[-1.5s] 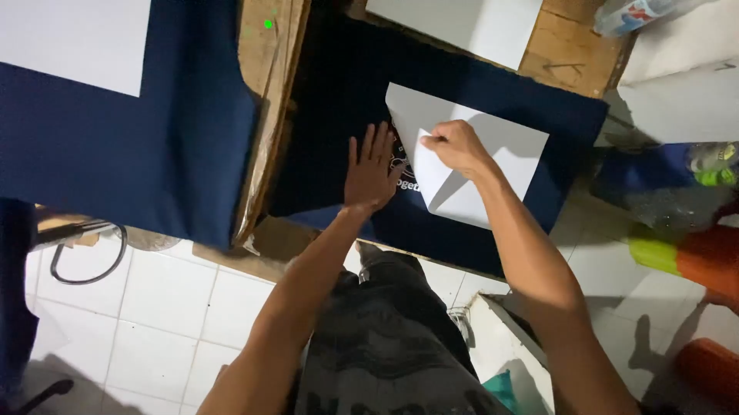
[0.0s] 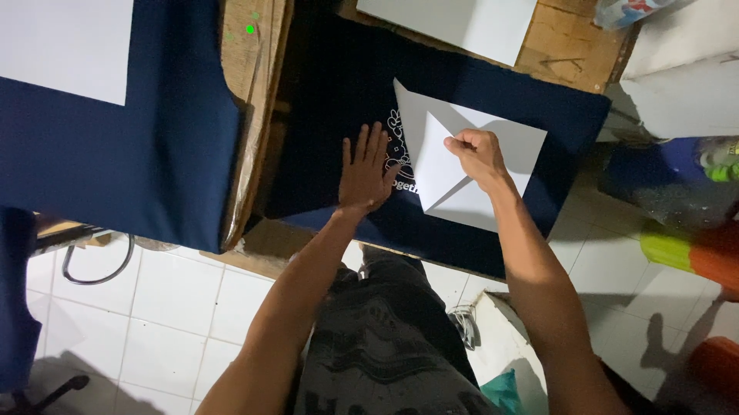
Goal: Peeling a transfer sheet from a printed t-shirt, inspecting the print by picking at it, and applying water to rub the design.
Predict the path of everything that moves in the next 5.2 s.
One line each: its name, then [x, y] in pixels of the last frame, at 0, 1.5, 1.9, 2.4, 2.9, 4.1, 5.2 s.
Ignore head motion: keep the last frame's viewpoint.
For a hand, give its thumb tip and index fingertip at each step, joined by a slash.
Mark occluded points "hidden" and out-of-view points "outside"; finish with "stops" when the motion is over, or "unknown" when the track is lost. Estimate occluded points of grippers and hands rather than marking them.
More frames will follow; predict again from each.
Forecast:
right hand: [451, 141]/[453, 154] [462, 150]/[464, 162] [466, 154]/[466, 164] [470, 155]/[471, 166] [474, 155]/[473, 166] [488, 156]/[487, 165] [507, 163]/[505, 173]

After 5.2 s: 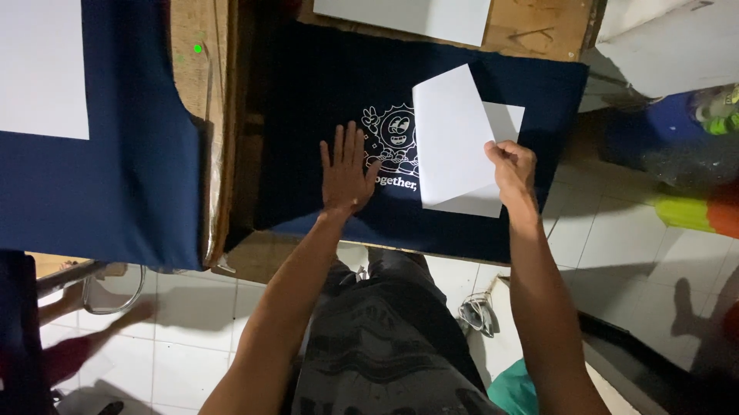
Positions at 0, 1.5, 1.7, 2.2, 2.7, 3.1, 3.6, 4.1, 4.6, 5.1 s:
white transfer sheet: [457, 141] [472, 140] [475, 139] [482, 139] [490, 139] [495, 139] [497, 136] [506, 138] [512, 140] [516, 139]
right hand: [488, 144]/[488, 155] [509, 144]/[511, 154] [514, 142]/[516, 152] [526, 141]/[528, 150] [534, 143]/[536, 150] [544, 141]/[545, 148] [546, 134]/[551, 140] [559, 142]/[560, 152] [567, 147]/[570, 157] [572, 148]/[573, 159]

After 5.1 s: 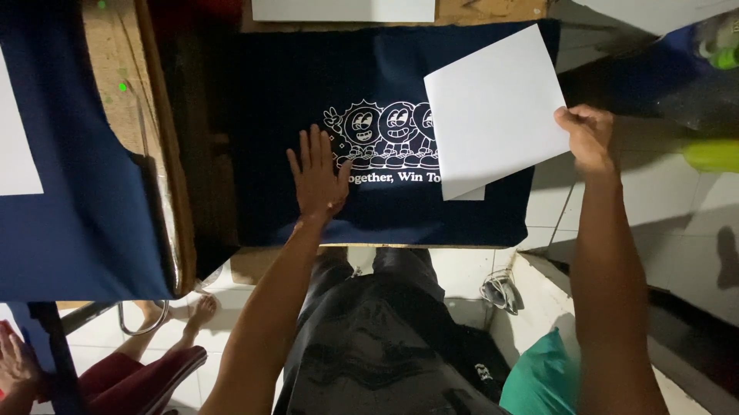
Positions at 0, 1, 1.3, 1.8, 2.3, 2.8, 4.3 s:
white transfer sheet: [495, 112] [507, 114] [508, 113] [509, 113] [525, 117] [532, 116] [550, 113]
right hand: [556, 112]/[559, 124] [568, 114]/[573, 123] [569, 114]/[572, 124] [571, 114]/[575, 121] [593, 119]/[594, 128] [607, 118]/[605, 124] [635, 108]/[633, 118]

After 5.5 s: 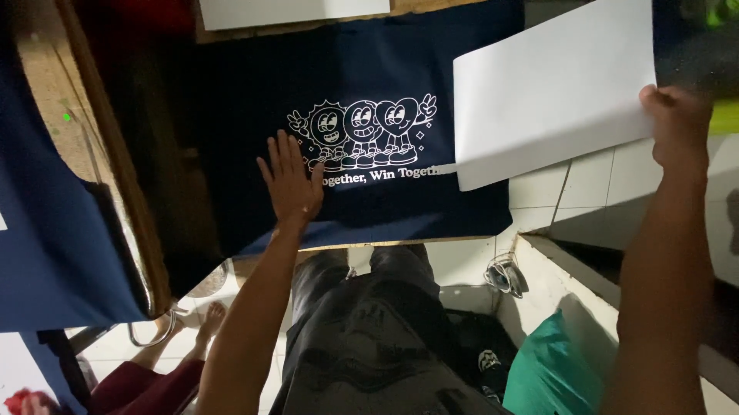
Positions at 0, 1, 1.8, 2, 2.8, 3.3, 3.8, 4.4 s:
white transfer sheet: [554, 96] [543, 137] [353, 154] [356, 149] [354, 144] stops
left hand: [320, 164]/[290, 135] [310, 163]/[290, 136] [438, 191]/[437, 177] [466, 169]/[443, 161] [439, 173]/[436, 153] [435, 174]/[433, 153] [433, 177]/[430, 156] [430, 179]/[427, 158]
right hand: [645, 89]/[645, 104] [595, 125]/[596, 128] [462, 180]/[480, 162] [465, 184]/[473, 161] [461, 149]/[461, 131] stops

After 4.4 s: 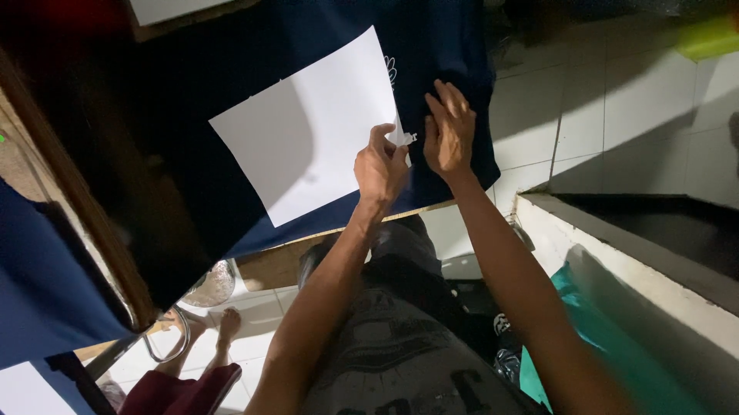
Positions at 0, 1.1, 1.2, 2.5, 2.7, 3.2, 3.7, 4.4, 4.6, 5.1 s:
white transfer sheet: [312, 129] [312, 131] [311, 131] [309, 133] [309, 133] [307, 135] [295, 131] outside outside [263, 19]
left hand: [402, 150]/[394, 128] [396, 154]/[388, 134] [396, 155]/[388, 134] [387, 159]/[378, 140] [386, 161]/[375, 142] [381, 164]/[370, 144] [339, 166]/[337, 152] outside outside [282, 150]/[230, 133]
right hand: [430, 113]/[424, 94] [429, 114]/[425, 94] [429, 114]/[424, 94] [429, 113]/[425, 95] [430, 113]/[425, 95] [429, 113]/[424, 95] [430, 112]/[424, 93] [426, 112]/[425, 96] [428, 117]/[426, 99] [397, 116]/[410, 73]

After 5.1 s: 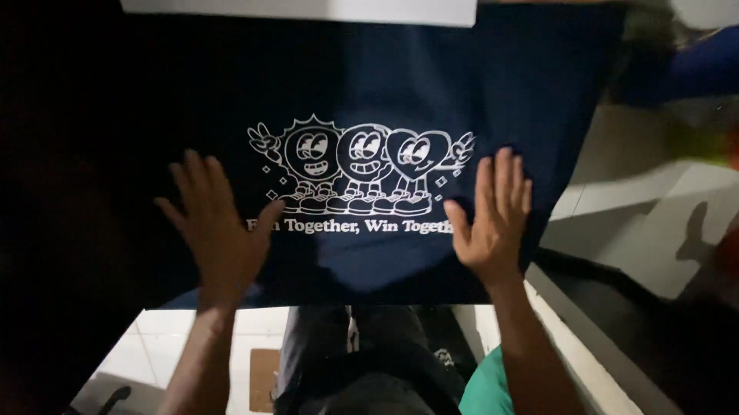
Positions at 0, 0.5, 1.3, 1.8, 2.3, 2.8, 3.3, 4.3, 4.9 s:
left hand: [283, 201]/[211, 156] [366, 224]/[331, 180] [398, 183]/[390, 89] [408, 179]/[391, 87] [404, 181]/[391, 85] stops
right hand: [449, 205]/[484, 160] [452, 242]/[470, 219] [403, 159]/[394, 131] [400, 159]/[394, 152] [391, 156]/[394, 134] [401, 159]/[393, 136] [402, 161]/[397, 150] [401, 163]/[390, 139] [404, 164]/[394, 150]

